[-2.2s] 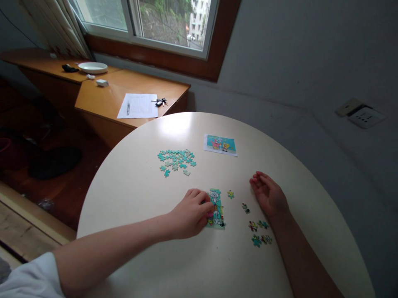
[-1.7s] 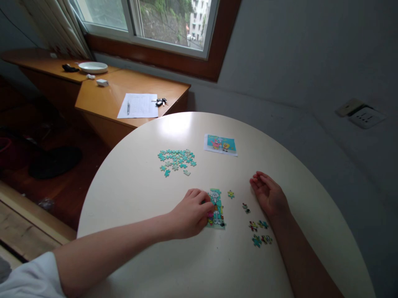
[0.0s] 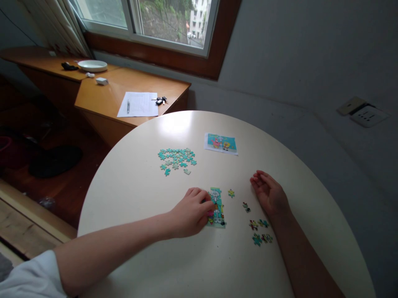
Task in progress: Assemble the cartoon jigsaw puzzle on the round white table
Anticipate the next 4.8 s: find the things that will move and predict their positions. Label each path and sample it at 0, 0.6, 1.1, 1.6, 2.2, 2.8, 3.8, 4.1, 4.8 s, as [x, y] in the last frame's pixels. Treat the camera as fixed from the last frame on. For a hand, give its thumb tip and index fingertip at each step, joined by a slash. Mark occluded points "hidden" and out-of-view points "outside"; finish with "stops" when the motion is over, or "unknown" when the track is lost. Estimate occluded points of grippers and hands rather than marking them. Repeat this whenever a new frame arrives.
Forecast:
right hand: [258, 173]/[259, 172] [258, 174]/[259, 172] [258, 174]/[260, 172] [259, 175]/[259, 172] [257, 174]/[258, 172] [281, 177]/[280, 175] [280, 196]/[274, 192] stops

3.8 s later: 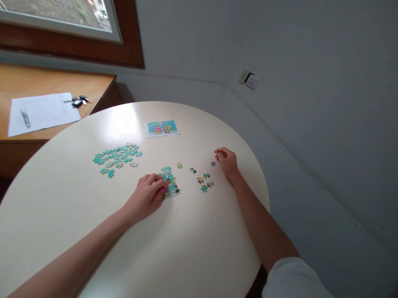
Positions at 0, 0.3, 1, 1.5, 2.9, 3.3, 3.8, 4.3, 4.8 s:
left hand: [162, 190]/[167, 191] [162, 190]/[167, 191] [161, 190]/[167, 191] [162, 190]/[168, 192] [163, 189]/[170, 189] [162, 187]/[170, 187] [159, 187]/[167, 185] [157, 185]/[165, 182] [156, 186]/[164, 183]

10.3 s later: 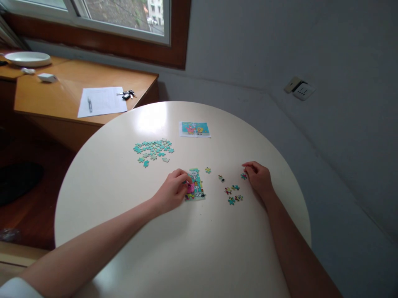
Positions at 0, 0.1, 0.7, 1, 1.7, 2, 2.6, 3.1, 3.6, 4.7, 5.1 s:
left hand: [182, 187]/[192, 186] [182, 187]/[192, 186] [183, 186]/[192, 187] [183, 186]/[192, 187] [183, 186]/[192, 187] [176, 170]/[183, 171] [146, 141]/[149, 138] [151, 144]/[152, 145] [151, 146]/[153, 147] [147, 146]/[154, 148] [146, 146]/[152, 145]

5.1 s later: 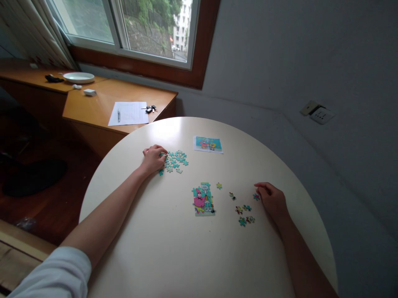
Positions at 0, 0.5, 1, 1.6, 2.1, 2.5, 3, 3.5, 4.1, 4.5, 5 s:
pile of turquoise puzzle pieces: [172, 161] [172, 161] [175, 164] [172, 181] stops
left hand: [163, 155]/[168, 155] [177, 158]/[177, 150] [187, 164]/[186, 153] [185, 184]/[186, 170] [179, 174]/[182, 169] [186, 170]/[189, 166] [163, 159]/[163, 159] [160, 189]/[158, 185] [161, 186]/[157, 183] [162, 179]/[158, 177] [163, 154]/[159, 156]

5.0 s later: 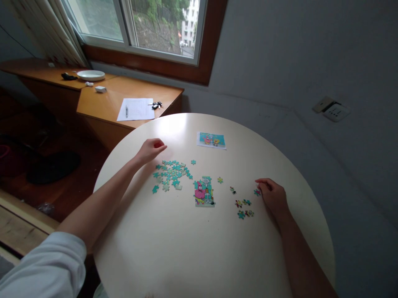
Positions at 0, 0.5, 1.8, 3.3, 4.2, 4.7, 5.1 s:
right hand: [260, 184]/[255, 182] [260, 184]/[255, 182] [261, 184]/[256, 183] [260, 184]/[256, 182] [261, 184]/[256, 182] [230, 187]/[223, 181] [205, 209]/[199, 192]

